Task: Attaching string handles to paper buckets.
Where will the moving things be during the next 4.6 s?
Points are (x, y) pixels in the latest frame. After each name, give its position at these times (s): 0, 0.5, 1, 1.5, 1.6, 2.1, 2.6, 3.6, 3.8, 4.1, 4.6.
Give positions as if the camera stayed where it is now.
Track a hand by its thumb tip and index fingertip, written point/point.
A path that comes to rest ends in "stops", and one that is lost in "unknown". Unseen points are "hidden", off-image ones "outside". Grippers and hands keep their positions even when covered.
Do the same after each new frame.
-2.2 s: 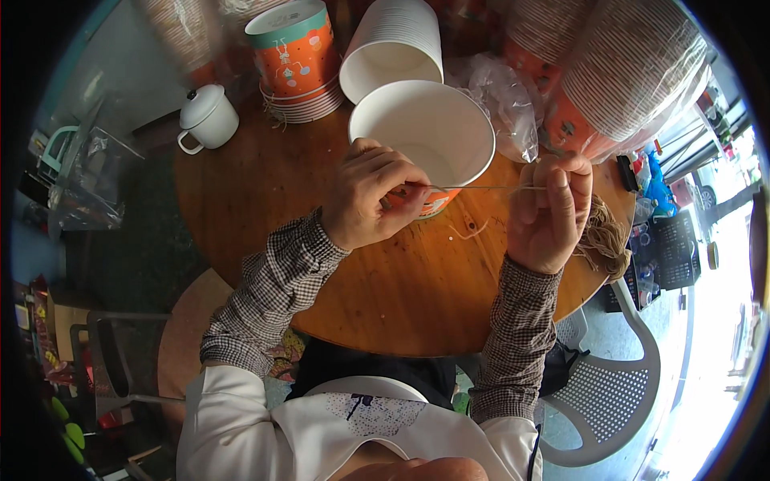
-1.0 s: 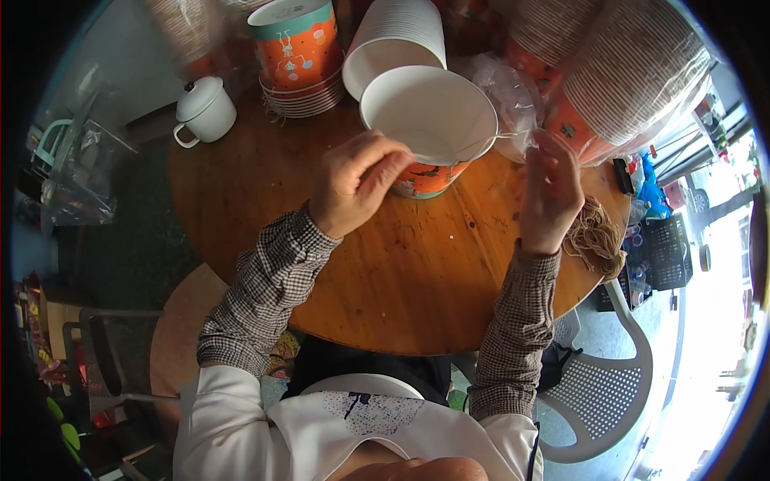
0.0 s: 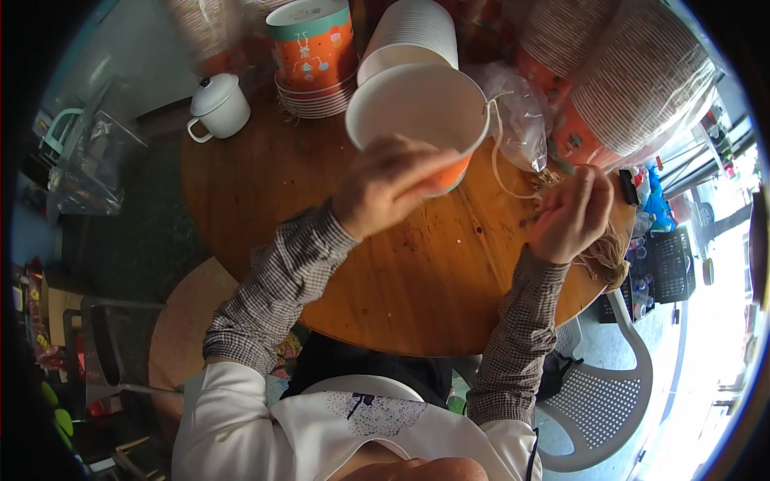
tan string handle: (497, 172) (493, 154) (478, 164) (474, 173) (471, 171) (457, 174) (457, 174) (445, 185) (445, 183) (460, 172) (467, 168)
left hand: (440, 186)/(453, 152) (439, 185)/(452, 153) (442, 184)/(440, 181) (446, 189)/(438, 177) (446, 188)/(437, 180) (441, 186)/(435, 178) (438, 185)/(439, 174) (436, 183)/(434, 176) (433, 178)/(430, 174) (410, 153)/(417, 135) (403, 141)/(398, 135)
right hand: (590, 171)/(586, 171) (514, 169)/(515, 168) (474, 178)/(478, 173) (481, 175)/(482, 171) (479, 174)/(480, 169) (455, 190)/(451, 183) (459, 191)/(459, 185) (448, 193)/(451, 184) (452, 188)/(452, 184) (465, 179)/(465, 176) (430, 204)/(430, 197)

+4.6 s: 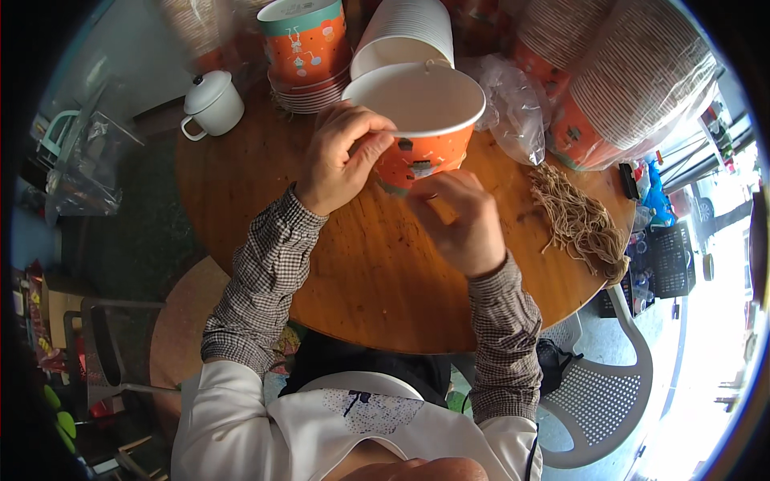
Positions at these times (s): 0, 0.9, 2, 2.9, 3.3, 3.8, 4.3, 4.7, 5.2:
orange paper bucket with white interior: (415, 123) (400, 123) (401, 116) (414, 115) (414, 110) (412, 110) (434, 123) (432, 131) (430, 142)
tan string handle: (460, 161) (418, 167) (417, 171) (426, 166) (428, 167) (485, 113) (434, 152) (457, 128) (466, 136)
left hand: (393, 134)/(388, 128) (402, 148)/(416, 129) (408, 159)/(413, 149) (414, 153)/(425, 120) (424, 166)/(433, 144) (414, 178)/(412, 173) (427, 169)/(430, 159) (428, 179)/(443, 163) (421, 144)/(416, 147)
right hand: (422, 198)/(422, 191) (384, 220)/(383, 214) (425, 183)/(427, 177) (432, 176)/(435, 176) (431, 173)/(436, 173) (505, 154)/(514, 144) (418, 200)/(434, 177) (448, 179)/(457, 168) (461, 179)/(462, 166)

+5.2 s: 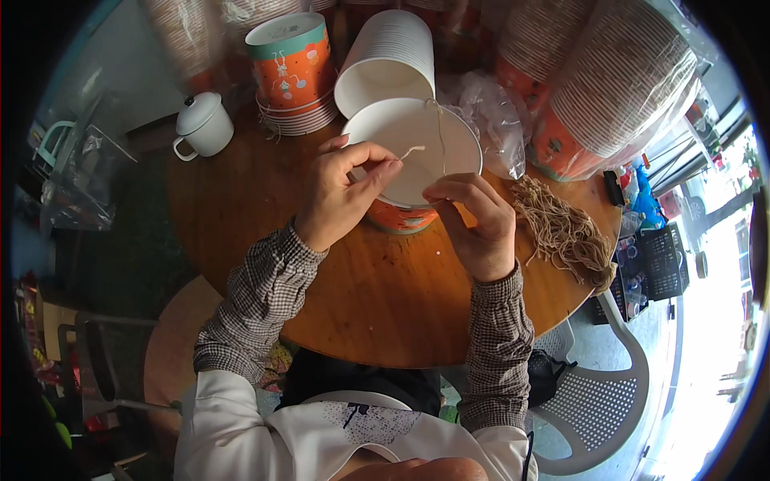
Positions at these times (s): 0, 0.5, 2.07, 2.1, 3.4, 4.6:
orange paper bucket with white interior: (409, 164) (456, 166) (453, 164) (455, 164) (438, 167) (442, 168)
tan string handle: (443, 156) (467, 181) (464, 167) (464, 169) (459, 157) (464, 162)
left hand: (400, 165)/(396, 169) (454, 200)/(454, 196) (462, 176)/(457, 177) (461, 179)/(456, 180) (452, 174)/(457, 162) (444, 169)/(453, 160)
right hand: (439, 198)/(440, 185) (476, 183)/(475, 170) (487, 177)/(497, 172) (488, 177)/(498, 173) (449, 201)/(456, 190) (465, 186)/(474, 181)

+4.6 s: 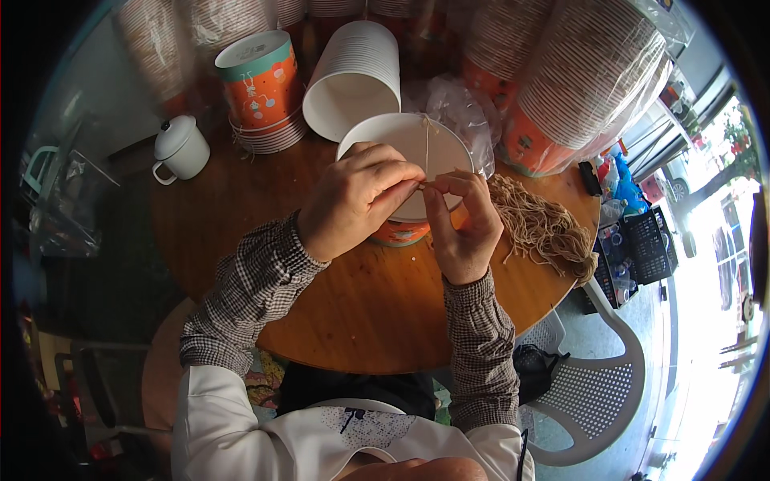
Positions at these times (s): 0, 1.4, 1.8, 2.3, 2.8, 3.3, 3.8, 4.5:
orange paper bucket with white interior: (405, 177) (412, 182) (416, 187) (405, 187) (426, 199) (416, 193) (392, 188) (332, 87)
tan string handle: (427, 168) (438, 182) (454, 180) (445, 176) (471, 217) (465, 212) (433, 205) hidden
left hand: (408, 177)/(415, 168) (423, 217)/(419, 216) (418, 199)/(416, 200) (436, 220)/(435, 206) (405, 246)/(393, 243) (409, 252)/(406, 246) (378, 220)/(382, 209) (248, 90)/(250, 81)
right hand: (430, 192)/(438, 187) (454, 183)/(459, 178) (463, 186)/(459, 181) (448, 191)/(454, 180) (523, 167)/(534, 165) (484, 168)/(483, 169) (467, 192)/(461, 179) (457, 189)/(448, 186)

